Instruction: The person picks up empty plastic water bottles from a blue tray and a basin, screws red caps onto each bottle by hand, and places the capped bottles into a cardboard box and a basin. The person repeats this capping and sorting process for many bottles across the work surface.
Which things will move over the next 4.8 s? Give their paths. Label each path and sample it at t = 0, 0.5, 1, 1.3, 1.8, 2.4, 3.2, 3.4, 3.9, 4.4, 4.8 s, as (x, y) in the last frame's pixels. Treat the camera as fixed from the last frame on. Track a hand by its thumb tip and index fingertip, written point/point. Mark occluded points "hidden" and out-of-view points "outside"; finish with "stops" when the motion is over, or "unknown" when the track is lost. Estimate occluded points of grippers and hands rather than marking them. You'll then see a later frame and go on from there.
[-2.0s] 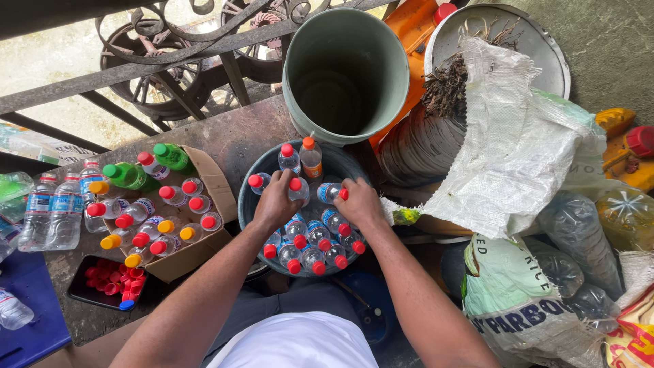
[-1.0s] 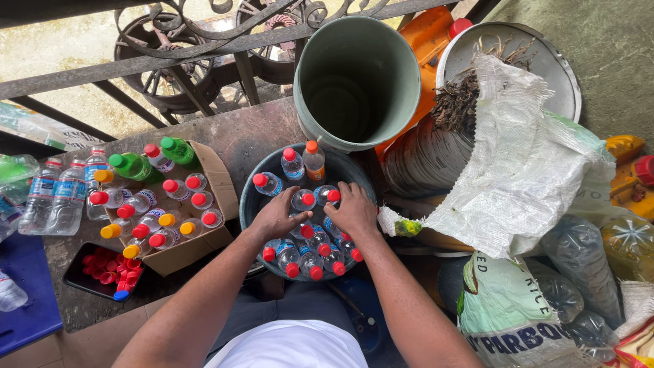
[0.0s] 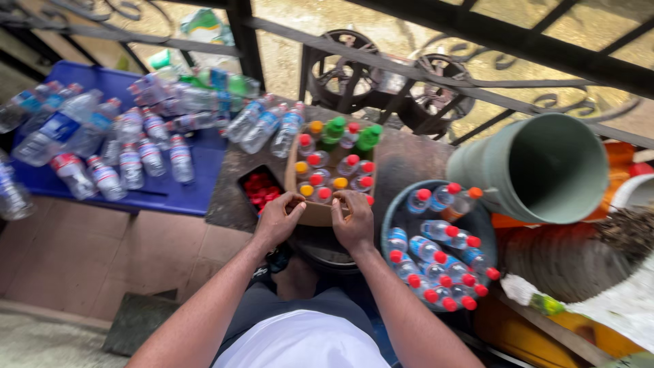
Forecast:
clear water bottle with blue label: (246, 120) (246, 120) (246, 120) (246, 120) (246, 120) (246, 120) (246, 120) (246, 120) (215, 121) (191, 136) (202, 165)
red bottle cap: hidden hidden hidden hidden hidden (267, 185) (255, 145) (248, 139) (240, 139) (245, 152) (265, 166)
left hand: (303, 205)/(302, 199) (224, 203)/(225, 197) (222, 210)/(222, 206) (221, 211)/(220, 206) (218, 216)/(218, 210) (218, 174)/(220, 169) (246, 128)/(237, 115) (244, 139)/(235, 123) (208, 147)/(219, 124) (187, 160)/(204, 132) (211, 183)/(211, 150)
right hand: (336, 202)/(337, 196) (270, 201)/(272, 194) (260, 203)/(269, 196) (264, 199)/(273, 198) (263, 198)/(268, 185) (264, 185)/(272, 181) (248, 147)/(258, 143) (240, 139)/(250, 135) (235, 139)/(241, 134) (245, 153)/(245, 148) (264, 167)/(266, 160)

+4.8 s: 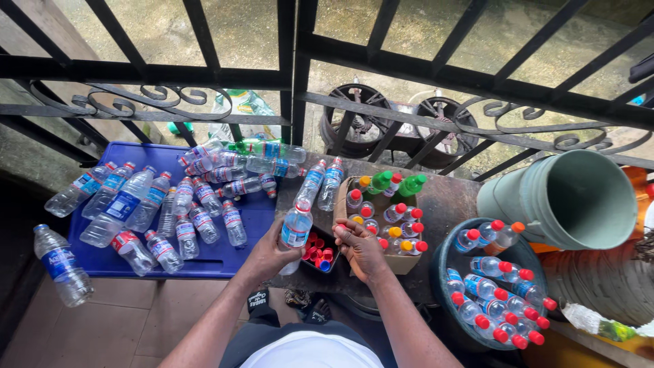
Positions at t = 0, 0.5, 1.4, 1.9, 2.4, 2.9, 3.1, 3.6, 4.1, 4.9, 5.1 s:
clear water bottle with blue label: (294, 235) (313, 255) (300, 249) (301, 249) (301, 246) (306, 242) (305, 241) (305, 236) (307, 241) (313, 255) (311, 261)
red bottle cap: (340, 228) (348, 246) (329, 258) (326, 254) (328, 248) (331, 245) (330, 243) (330, 239) (330, 246) (332, 265) (334, 273)
left hand: (304, 252)/(295, 219) (300, 272)/(308, 238) (284, 262)/(305, 232) (283, 260)/(305, 230) (282, 256)/(303, 226) (294, 254)/(310, 221) (296, 253)/(309, 223) (294, 250)/(309, 217) (289, 251)/(310, 223) (299, 269)/(322, 239) (298, 279)/(325, 248)
right hand: (341, 230)/(338, 222) (345, 255)/(343, 237) (323, 268)/(324, 249) (325, 250)/(329, 246) (324, 250)/(330, 248) (329, 238)/(343, 229) (333, 236)/(343, 252) (332, 243)/(336, 241) (332, 238)/(341, 256) (335, 258)/(343, 272) (334, 263)/(344, 281)

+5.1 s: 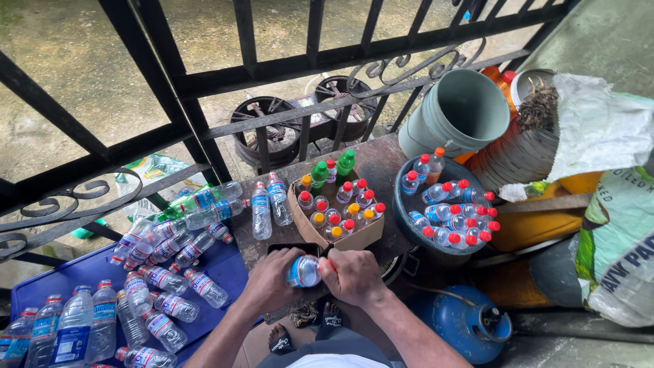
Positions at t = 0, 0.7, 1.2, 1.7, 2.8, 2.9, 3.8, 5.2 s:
clear water bottle with blue label: (301, 272) (356, 251) (393, 255) (412, 259) (477, 186) (472, 184) (473, 190) hidden
red bottle cap: (325, 268) (380, 244) (419, 248) hidden (491, 187) (484, 184) (486, 195) hidden
red-capped water bottle with blue label: (420, 222) (420, 222) (420, 222) (420, 222) (421, 213) (421, 212) (421, 192) (418, 194)
left hand: (300, 294)/(306, 254) (354, 262)/(350, 238) (390, 274)/(388, 245) (406, 273)/(409, 245) (435, 229)/(434, 222) (436, 229)/(433, 221) (426, 193)/(424, 180) (311, 229)/(307, 232)
right hand: (321, 260)/(337, 269) (377, 232)/(380, 247) (411, 242)/(422, 255) (433, 250)/(438, 272) (482, 186)/(490, 189) (476, 183)/(483, 187) (480, 194)/(487, 190) (345, 244)/(347, 240)

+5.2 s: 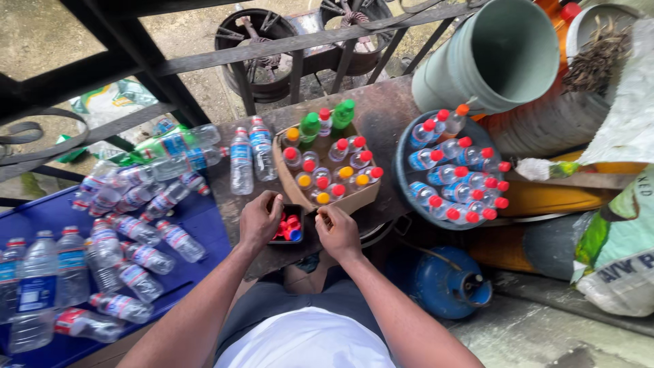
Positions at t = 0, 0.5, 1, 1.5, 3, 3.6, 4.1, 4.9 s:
clear water bottle with blue label: (241, 162) (241, 162) (241, 162) (241, 162) (244, 201) (271, 213) (268, 218) (271, 223)
red bottle cap: hidden hidden hidden (280, 217) (280, 201) (292, 214) (292, 225) (293, 235)
left hand: (281, 196)/(278, 197) (242, 220)/(242, 215) (241, 219)/(241, 215) (233, 205)/(228, 203) (235, 236)/(244, 195) (255, 238)/(263, 200) (245, 234)/(262, 201) (247, 238)/(266, 204)
right hand: (318, 218)/(321, 212) (280, 222)/(288, 216) (277, 220)/(280, 218) (275, 221)/(280, 210) (278, 211)/(283, 193) (296, 228)/(298, 207) (291, 235)/(297, 218) (295, 226)/(302, 220)

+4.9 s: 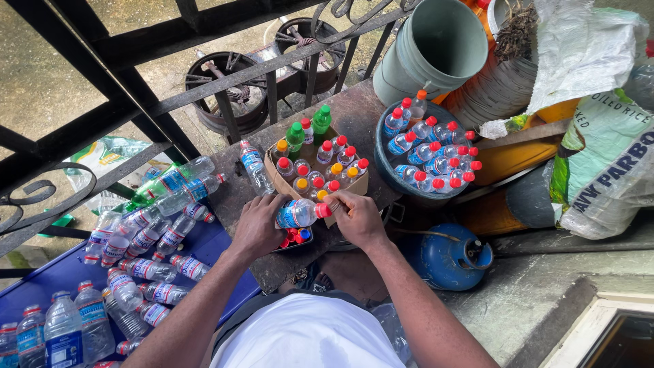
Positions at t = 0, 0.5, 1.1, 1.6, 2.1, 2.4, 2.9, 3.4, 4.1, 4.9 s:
clear water bottle with blue label: (296, 214) (295, 215) (295, 221) (308, 223) (357, 218) (386, 211) (415, 207) (440, 192) (513, 140) (458, 127)
red bottle cap: (323, 210) (322, 209) (322, 218) (336, 220) (381, 217) (409, 213) (438, 214) (466, 200) (536, 157) (454, 128)
left hand: (279, 230)/(289, 196) (280, 234)/(287, 199) (278, 239)/(289, 205) (293, 240)/(303, 205) (346, 234)/(345, 208) (367, 226)/(371, 200) (398, 226)/(400, 202) (414, 211)/(422, 190) (451, 145)/(441, 126) (431, 152)/(430, 146)
right hand: (325, 199)/(326, 198) (322, 217)/(324, 201) (326, 214)/(330, 222) (333, 225)/(342, 219) (377, 213)/(387, 224) (402, 204)/(410, 221) (435, 201)/(440, 218) (462, 186)/(464, 209) (527, 146)/(529, 160) (447, 130)/(455, 131)

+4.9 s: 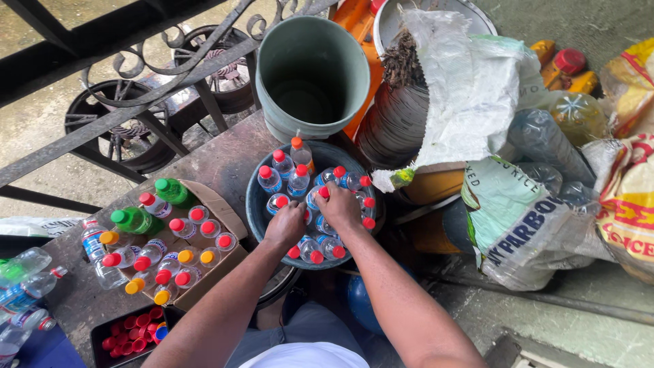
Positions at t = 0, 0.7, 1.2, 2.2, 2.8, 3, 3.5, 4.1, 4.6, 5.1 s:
clear water bottle with blue label: (101, 254) (101, 254) (101, 254) (101, 254) (101, 254) (101, 254) (101, 254) (110, 249) (71, 313) outside
red bottle cap: hidden hidden hidden hidden hidden (143, 324) (127, 344) (128, 348) (117, 326) (61, 341)
red-capped water bottle with blue label: (277, 203) (264, 193) stops
left hand: (303, 220)/(303, 210) (296, 239)/(298, 220) (244, 260)/(246, 251) (59, 365)/(68, 354) outside/(84, 366) (77, 366)/(85, 353) (84, 292)/(74, 293) (117, 273)/(95, 264) (54, 359)/(68, 311) outside/(1, 329)
right hand: (315, 195)/(327, 194) (316, 205)/(331, 201) (303, 208)/(318, 196) (126, 347)/(129, 327) (136, 338)/(138, 326) (136, 321)/(141, 315) (131, 335)/(138, 326) (121, 349)/(136, 334) (102, 334)/(115, 315) (53, 358)/(61, 325)

